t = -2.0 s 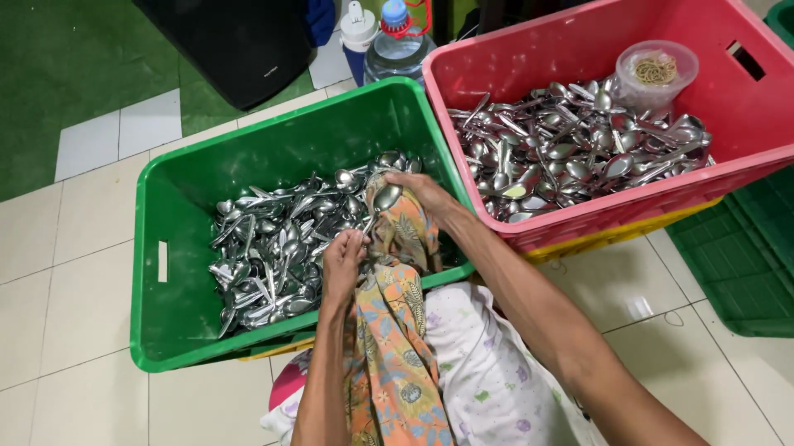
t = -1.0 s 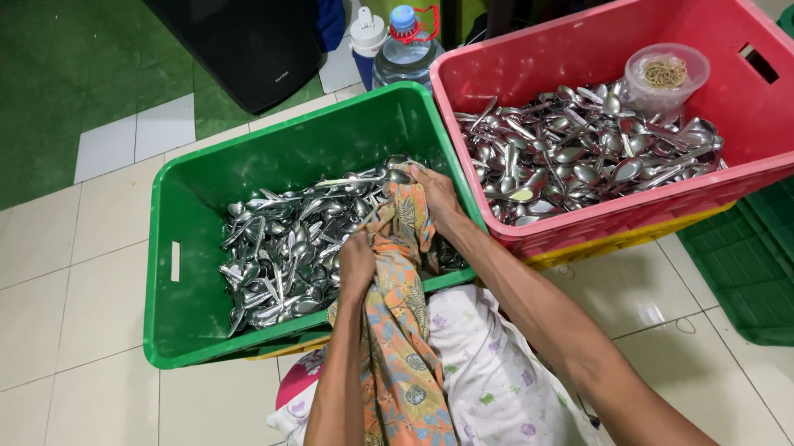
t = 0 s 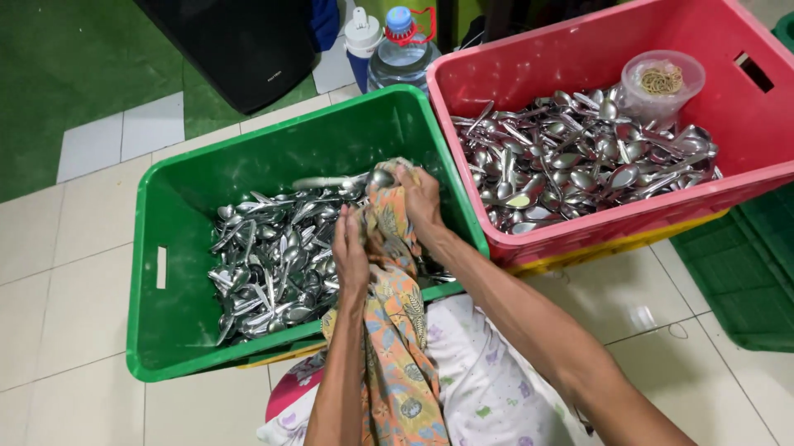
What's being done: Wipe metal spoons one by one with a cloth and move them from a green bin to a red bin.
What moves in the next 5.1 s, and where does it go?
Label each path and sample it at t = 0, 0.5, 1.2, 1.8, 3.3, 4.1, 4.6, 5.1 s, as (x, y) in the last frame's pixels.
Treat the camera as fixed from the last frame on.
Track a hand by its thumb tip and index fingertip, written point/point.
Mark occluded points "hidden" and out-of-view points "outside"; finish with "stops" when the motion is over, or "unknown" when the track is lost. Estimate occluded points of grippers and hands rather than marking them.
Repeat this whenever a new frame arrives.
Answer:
metal spoon: (345, 182) (297, 242) hidden hidden (380, 218) stops
left hand: (356, 220)/(350, 206) (313, 231)/(325, 228) (373, 236)/(376, 250) (361, 237)/(360, 233) (378, 246)/(384, 245) (389, 262)/(382, 248) (379, 260)/(374, 227) (385, 262)/(386, 240)
right hand: (400, 169)/(399, 181) (367, 204)/(374, 208) (421, 176)/(421, 173) (380, 213)/(372, 195) (380, 197)/(386, 207) stops

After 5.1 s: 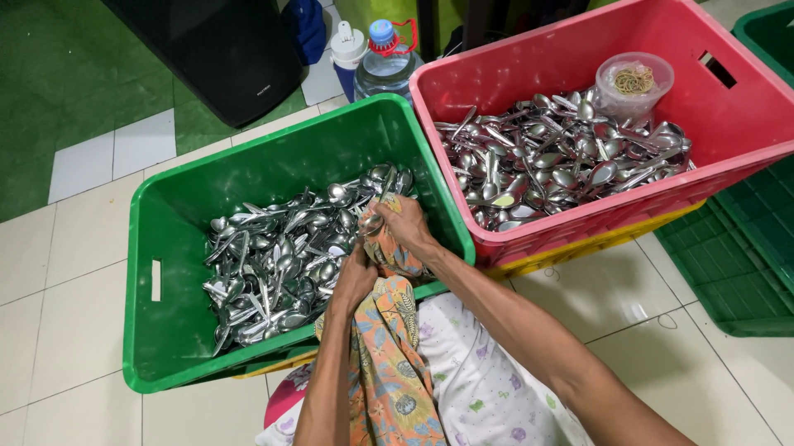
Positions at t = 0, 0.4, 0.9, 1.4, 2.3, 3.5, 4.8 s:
metal spoon: (368, 228) (368, 225) (376, 209) (376, 204) (367, 215) hidden hidden
left hand: (375, 266)/(376, 244) (369, 256)/(366, 253) (371, 232)/(363, 228) (376, 237)/(362, 226) (362, 250)/(358, 237) (337, 244)/(346, 240) (351, 260)/(349, 261)
right hand: (370, 208)/(378, 215) (370, 205)/(378, 214) (370, 207)/(379, 215) (356, 209)/(382, 195) (363, 224)/(377, 212) (344, 253)/(347, 239) (361, 234)/(351, 221)

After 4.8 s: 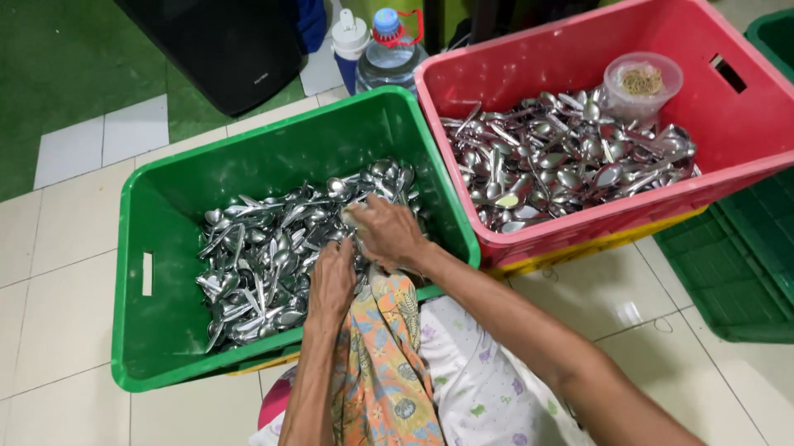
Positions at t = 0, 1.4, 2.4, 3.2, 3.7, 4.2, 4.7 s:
orange patterned cloth: (385, 322) (378, 317) (374, 325) (374, 319) (371, 318) (375, 318) (377, 307)
left hand: (350, 253)/(348, 254) (325, 257)/(339, 256) (324, 264)/(336, 258) (376, 188)/(376, 181) (277, 254)/(276, 252) (250, 267)/(245, 264) (260, 290)/(241, 283)
right hand: (362, 226)/(352, 213) (381, 196)/(385, 184) (349, 233)/(341, 218) (370, 235)/(373, 218) (361, 226)/(363, 208) (378, 212)/(380, 192) (376, 211)/(378, 192)

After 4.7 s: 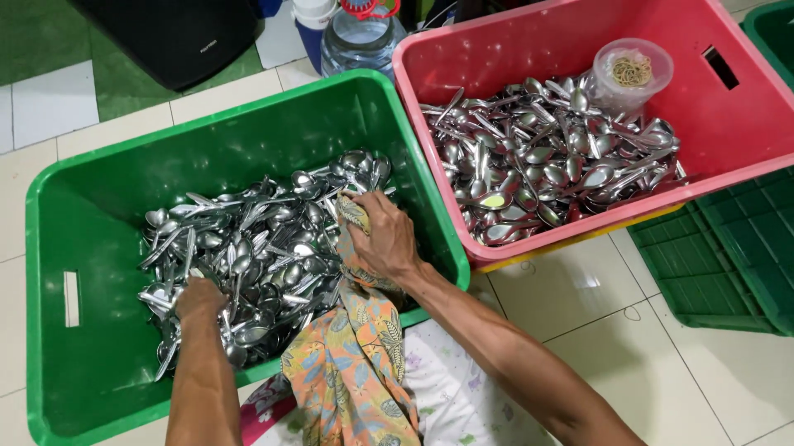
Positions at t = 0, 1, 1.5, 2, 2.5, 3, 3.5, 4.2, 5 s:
metal spoon: (190, 263) (259, 236) (321, 254) (329, 254) (337, 242) (324, 260) (328, 258) (335, 254) (317, 264)
left hand: (219, 300)/(198, 292) (259, 261)/(253, 250) (329, 270)/(337, 271) (341, 275)/(349, 280) (328, 275)/(340, 269) (318, 264)/(333, 261) (316, 274)/(322, 268) (329, 270)/(341, 278) (305, 270)/(319, 274)
right hand: (350, 225)/(353, 204) (341, 226)/(343, 208) (341, 239)/(332, 220) (346, 231)/(341, 216) (363, 208)/(370, 189) (352, 221)/(353, 203) (332, 251)/(315, 242) (358, 203)/(363, 194) (363, 211)/(362, 188)

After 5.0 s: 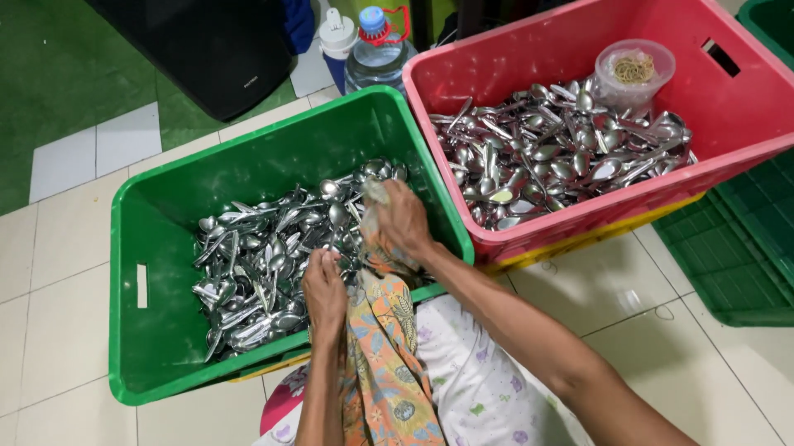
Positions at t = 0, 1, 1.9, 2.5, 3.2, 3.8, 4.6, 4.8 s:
metal spoon: (337, 253) (333, 221) (309, 232) hidden hidden (354, 250) (356, 224) (345, 214)
left hand: (327, 257)/(340, 261) (386, 252)/(380, 257) (320, 240)/(338, 229) (333, 239)/(356, 263) (351, 255)/(361, 262) (356, 252)/(368, 259) (346, 251)/(355, 262) (336, 247)/(343, 261)
right hand: (379, 209)/(377, 190) (372, 194)/(371, 202) (341, 252)/(360, 261) (343, 236)/(351, 225) (380, 200)/(379, 186) (363, 218)/(368, 215) (387, 193)/(390, 191) (345, 252)/(345, 242)

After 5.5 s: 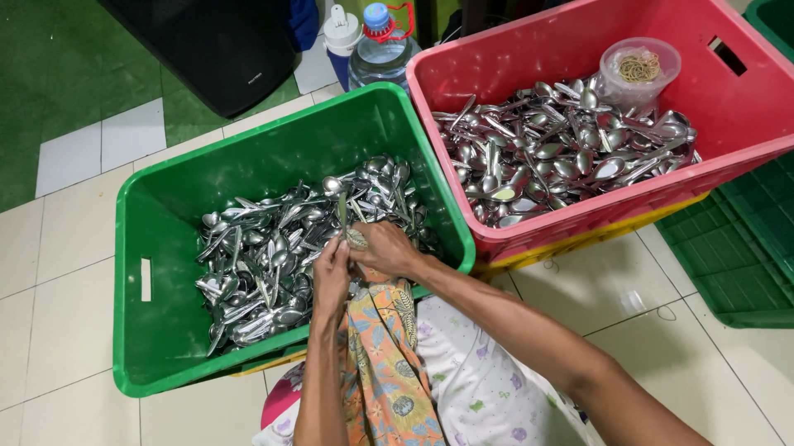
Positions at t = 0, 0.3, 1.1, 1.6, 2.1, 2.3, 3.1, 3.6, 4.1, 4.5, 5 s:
orange patterned cloth: (382, 325) (383, 324) (381, 323) (382, 320) (374, 331) (371, 332) (373, 299) (366, 306) (380, 250) (372, 252) (309, 216)
metal spoon: (344, 221) (330, 222) (326, 230) (323, 234) (321, 245) (322, 233) hidden hidden hidden hidden hidden
left hand: (344, 247)/(345, 233) (336, 247)/(339, 236) (331, 253)/(350, 260) (324, 242)/(336, 239) (305, 235)/(318, 233) (323, 243)/(334, 242) (354, 185)/(354, 185) (339, 187)/(329, 199) (348, 183)/(366, 190) (398, 216)/(347, 177) (213, 138)/(223, 135)
right hand: (345, 254)/(358, 249) (343, 249)/(348, 236) (345, 247)/(336, 228) (355, 223)/(347, 224) (337, 265)/(350, 270) (342, 254)/(351, 257) (369, 183)/(359, 177) (398, 205)/(410, 199) (383, 133)/(356, 108) (369, 107)/(346, 98) (360, 126)/(350, 105)

